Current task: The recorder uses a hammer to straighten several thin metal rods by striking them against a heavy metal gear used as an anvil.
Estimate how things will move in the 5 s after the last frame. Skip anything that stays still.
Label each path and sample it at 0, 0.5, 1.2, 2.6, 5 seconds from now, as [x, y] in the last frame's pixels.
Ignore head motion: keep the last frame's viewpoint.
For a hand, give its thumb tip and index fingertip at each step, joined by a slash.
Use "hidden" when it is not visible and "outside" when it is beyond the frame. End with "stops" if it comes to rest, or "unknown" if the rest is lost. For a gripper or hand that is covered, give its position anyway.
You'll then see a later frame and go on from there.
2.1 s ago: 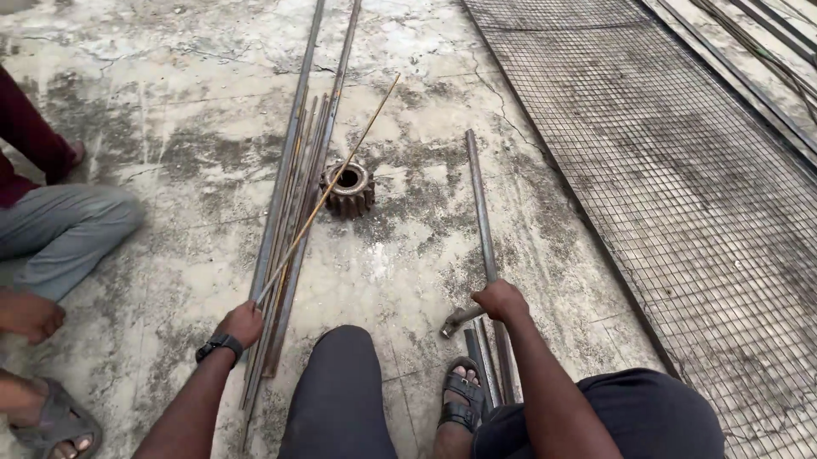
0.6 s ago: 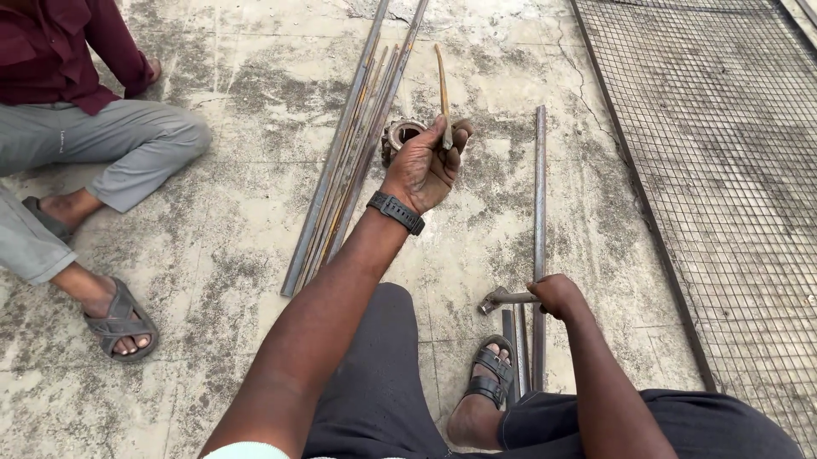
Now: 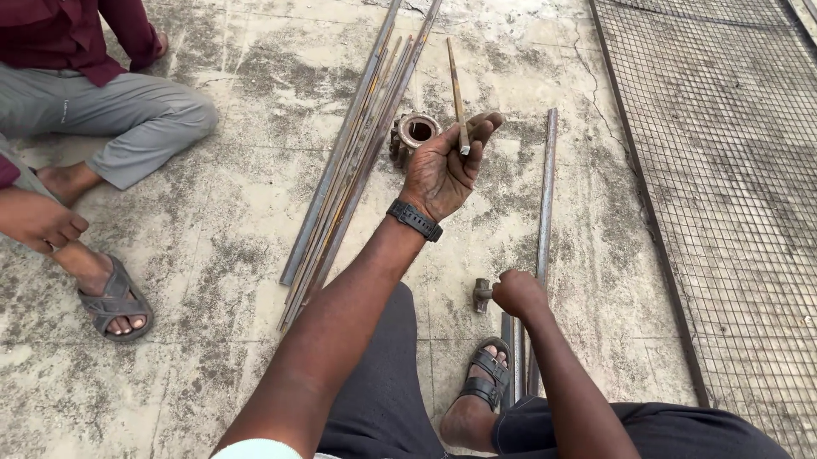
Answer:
thin rusty metal rod: [457, 96] [411, 165] [418, 150] [399, 209] [390, 217]
metal-handled hammer: [489, 295] [490, 329] [452, 144] [454, 259] [456, 248]
left hand: [454, 122]/[486, 114] [364, 268]/[370, 285] [363, 277]/[368, 296] [338, 366]/[347, 359] [317, 362]/[321, 366]
right hand: [494, 286]/[505, 293] [517, 355]/[519, 359] [450, 187]/[449, 204] [452, 271]/[458, 294] [454, 268]/[456, 295]

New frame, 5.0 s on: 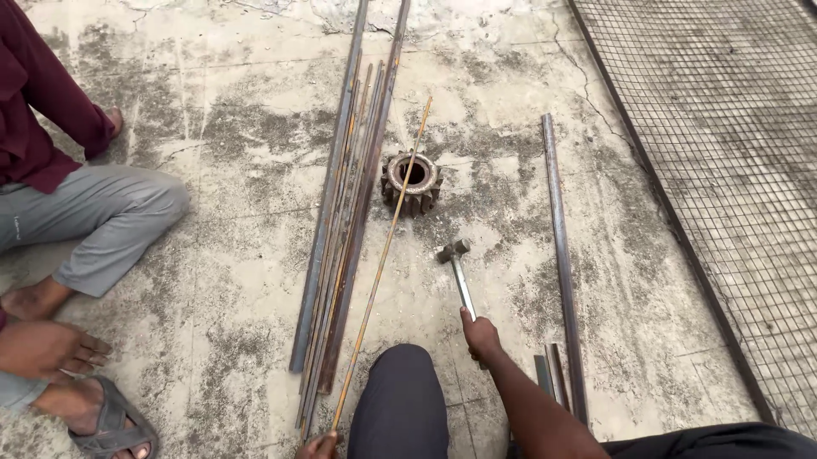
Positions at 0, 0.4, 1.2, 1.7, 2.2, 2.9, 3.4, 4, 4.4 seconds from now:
thin rusty metal rod: [384, 255] [453, 212] [496, 198] [410, 226] [423, 188] [406, 231] [432, 235] [479, 198] [423, 209]
metal-handled hammer: [461, 283] [485, 310] [483, 329] [479, 314] [472, 165] [445, 191] [479, 300] [483, 299] [487, 298]
left hand: [330, 433]/[336, 434] [443, 233]/[464, 238] [488, 232]/[522, 226] [374, 367]/[384, 374] [378, 340]/[380, 353] [348, 428]/[352, 433] [402, 347]/[435, 357] [468, 259]/[509, 261] [381, 359]/[390, 366]
right hand: [463, 307]/[469, 335] [488, 335]/[492, 364] [483, 340]/[482, 366] [481, 340]/[477, 366] [466, 214]/[471, 230] [448, 225]/[457, 239] [481, 338]/[496, 345] [477, 360]/[476, 346] [486, 339]/[491, 360]

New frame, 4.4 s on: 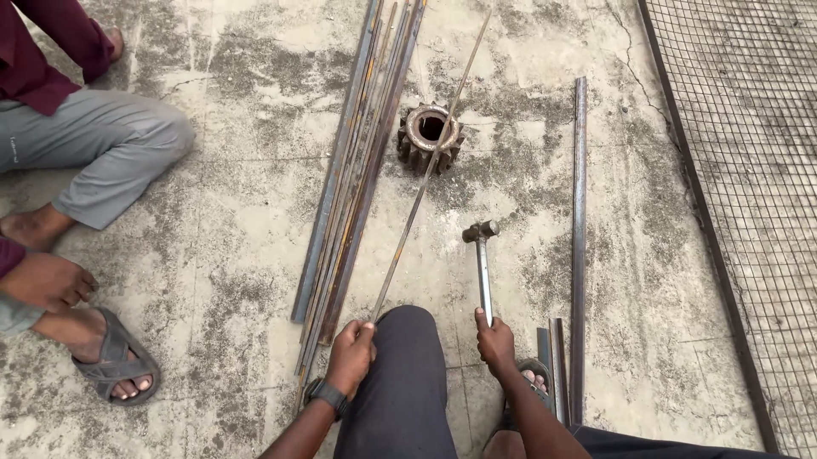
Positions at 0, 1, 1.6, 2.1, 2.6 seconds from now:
thin rusty metal rod: [428, 173] [439, 170] [529, 104] [453, 162] [435, 138]
metal-handled hammer: [484, 272] [478, 264] [484, 306] [483, 276] [495, 178]
left hand: [370, 324]/[378, 331] [398, 301]/[421, 313] [516, 189]/[569, 176] [411, 295]/[434, 308] [404, 234]/[401, 245]
right hand: [478, 312]/[481, 334] [476, 301]/[486, 318] [474, 311]/[483, 331] [474, 315]/[478, 335] [482, 238]/[483, 256]

